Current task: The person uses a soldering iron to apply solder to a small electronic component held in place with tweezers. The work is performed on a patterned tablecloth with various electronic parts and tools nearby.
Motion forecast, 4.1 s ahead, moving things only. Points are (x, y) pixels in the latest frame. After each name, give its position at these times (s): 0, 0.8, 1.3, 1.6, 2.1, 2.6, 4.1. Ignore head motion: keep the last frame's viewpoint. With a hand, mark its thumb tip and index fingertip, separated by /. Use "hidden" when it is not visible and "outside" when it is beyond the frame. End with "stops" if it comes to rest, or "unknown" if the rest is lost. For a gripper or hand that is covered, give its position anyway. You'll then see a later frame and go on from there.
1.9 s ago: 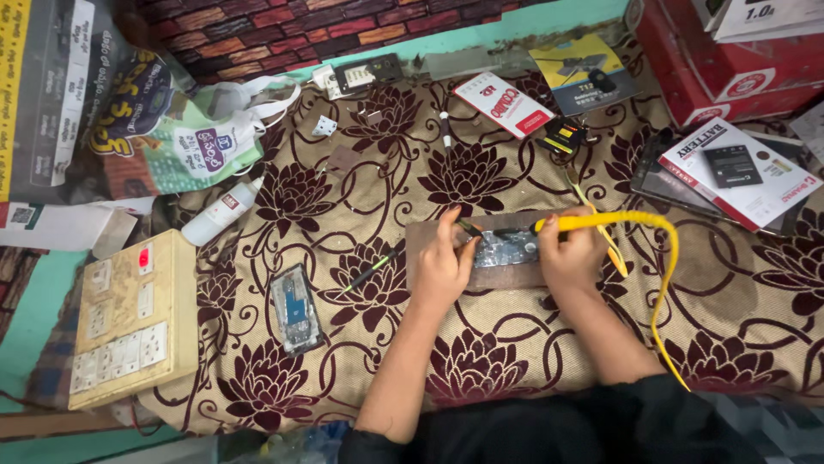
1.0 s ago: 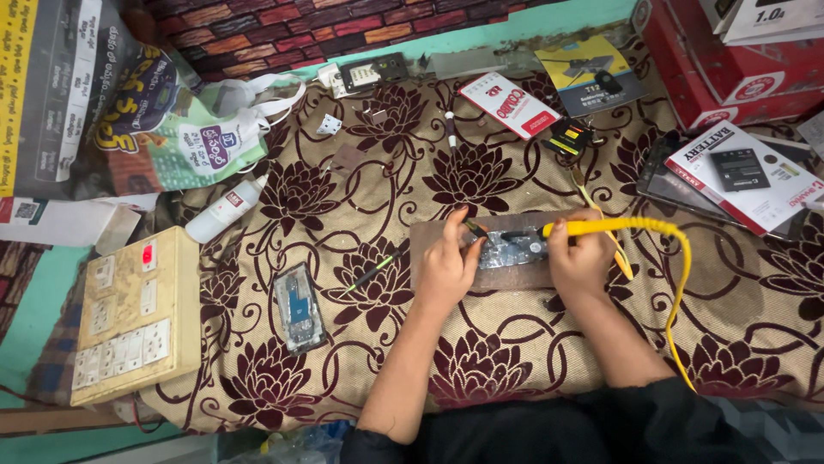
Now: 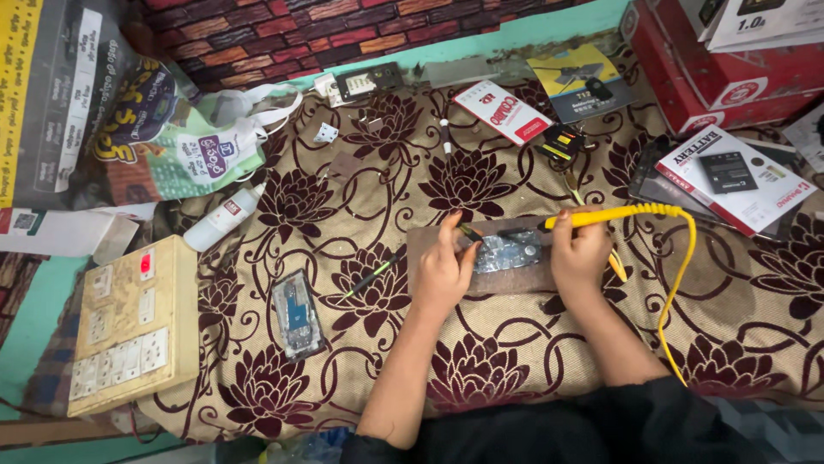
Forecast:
yellow soldering iron: (585, 219) (588, 211) (592, 212) (589, 214) (585, 218) (578, 223) (565, 235)
right hand: (564, 212)/(568, 216) (568, 207)/(573, 212) (572, 208)/(574, 210) (569, 209)/(573, 213) (564, 211)/(569, 218) (558, 216)/(566, 219) (541, 233)/(548, 233)

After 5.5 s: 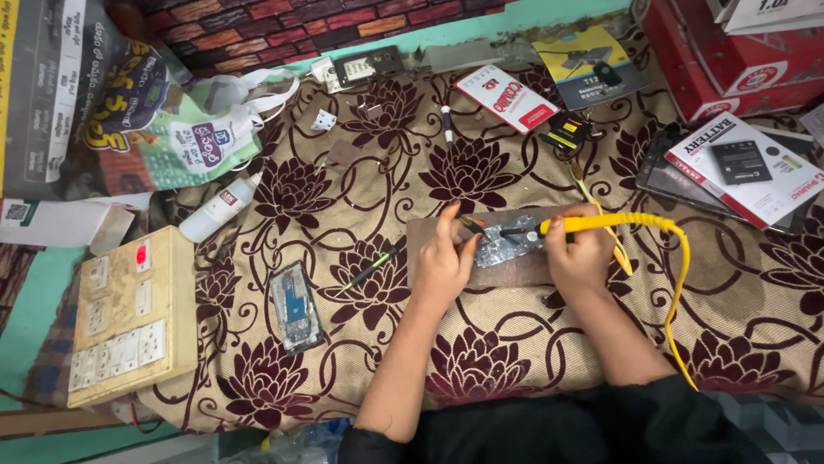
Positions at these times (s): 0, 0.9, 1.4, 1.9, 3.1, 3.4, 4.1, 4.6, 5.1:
yellow soldering iron: (578, 223) (574, 234) (571, 240) (576, 234) (563, 254) (564, 250) (585, 222) (574, 229) (574, 233)
right hand: (556, 218)/(564, 219) (549, 227)/(560, 229) (547, 233)/(558, 231) (555, 225)/(564, 228) (536, 240)/(545, 241) (541, 240)/(549, 241) (568, 216)/(573, 219) (556, 225)/(563, 226) (557, 226)/(564, 228)

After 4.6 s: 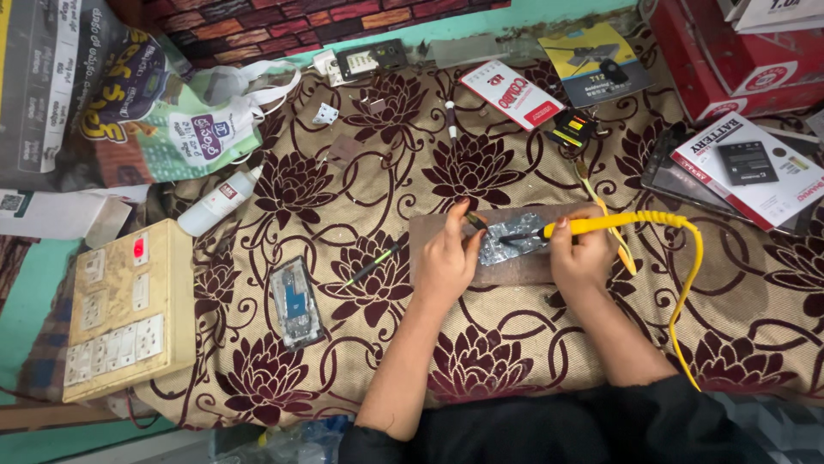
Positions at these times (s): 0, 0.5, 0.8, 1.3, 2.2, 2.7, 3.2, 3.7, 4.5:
small phone circuit board: (512, 238) (512, 238) (512, 238) (514, 235) (516, 235) (505, 255) stops

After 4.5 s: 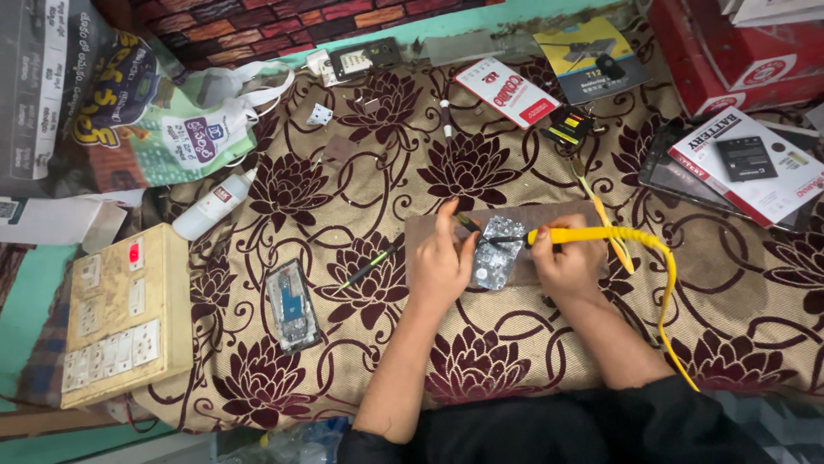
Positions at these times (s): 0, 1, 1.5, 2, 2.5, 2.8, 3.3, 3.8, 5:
yellow soldering iron: (566, 235) (565, 234) (560, 243) (565, 222) (564, 227) (556, 240) (580, 214) (568, 225) (573, 215)
right hand: (542, 230)/(550, 230) (541, 229)/(549, 227) (535, 233)/(542, 233) (542, 219)/(551, 220) (542, 223)/(546, 223) (531, 235)/(540, 228) (563, 207)/(567, 211) (544, 221)/(553, 220) (552, 213)/(557, 215)

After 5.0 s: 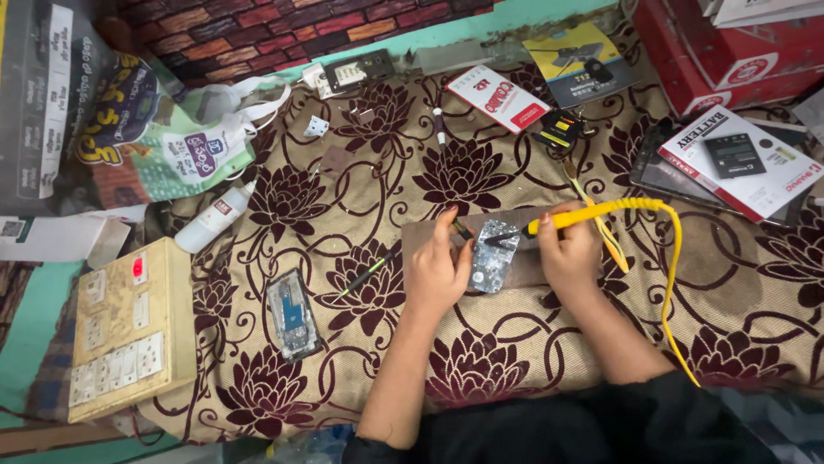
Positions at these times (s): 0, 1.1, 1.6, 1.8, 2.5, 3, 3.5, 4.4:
yellow soldering iron: (566, 219) (567, 229) (567, 224) (573, 212) (569, 218) (543, 262) (566, 225) (566, 221)
right hand: (546, 218)/(551, 220) (546, 223)/(554, 225) (547, 219)/(555, 220) (554, 207)/(559, 210) (551, 214)/(554, 218) (517, 249)/(528, 247) (546, 219)/(553, 219) (545, 217)/(551, 217)

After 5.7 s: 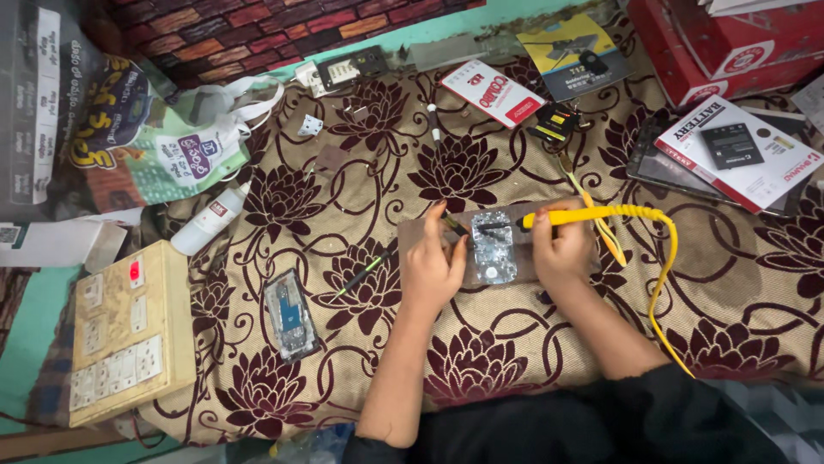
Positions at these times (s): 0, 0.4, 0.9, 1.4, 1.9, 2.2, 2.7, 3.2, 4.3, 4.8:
yellow soldering iron: (561, 217) (558, 220) (553, 221) (560, 219) (550, 228) (547, 231) (551, 227) (553, 232) (573, 213) (564, 219)
left hand: (458, 237)/(440, 203) (461, 237)/(444, 201) (462, 237)/(446, 199) (462, 238)/(445, 203) (461, 238)/(444, 202) (462, 238)/(447, 203) (458, 239)/(438, 203) (452, 230)/(417, 199) (468, 237)/(454, 212) (466, 232)/(447, 208)
right hand: (541, 214)/(549, 213) (535, 216)/(543, 216) (529, 218)/(536, 217) (536, 214)/(543, 211) (524, 222)/(532, 219) (518, 226)/(528, 220) (526, 221)/(533, 215) (528, 227)/(537, 220) (554, 205)/(558, 207) (542, 215)/(550, 217)

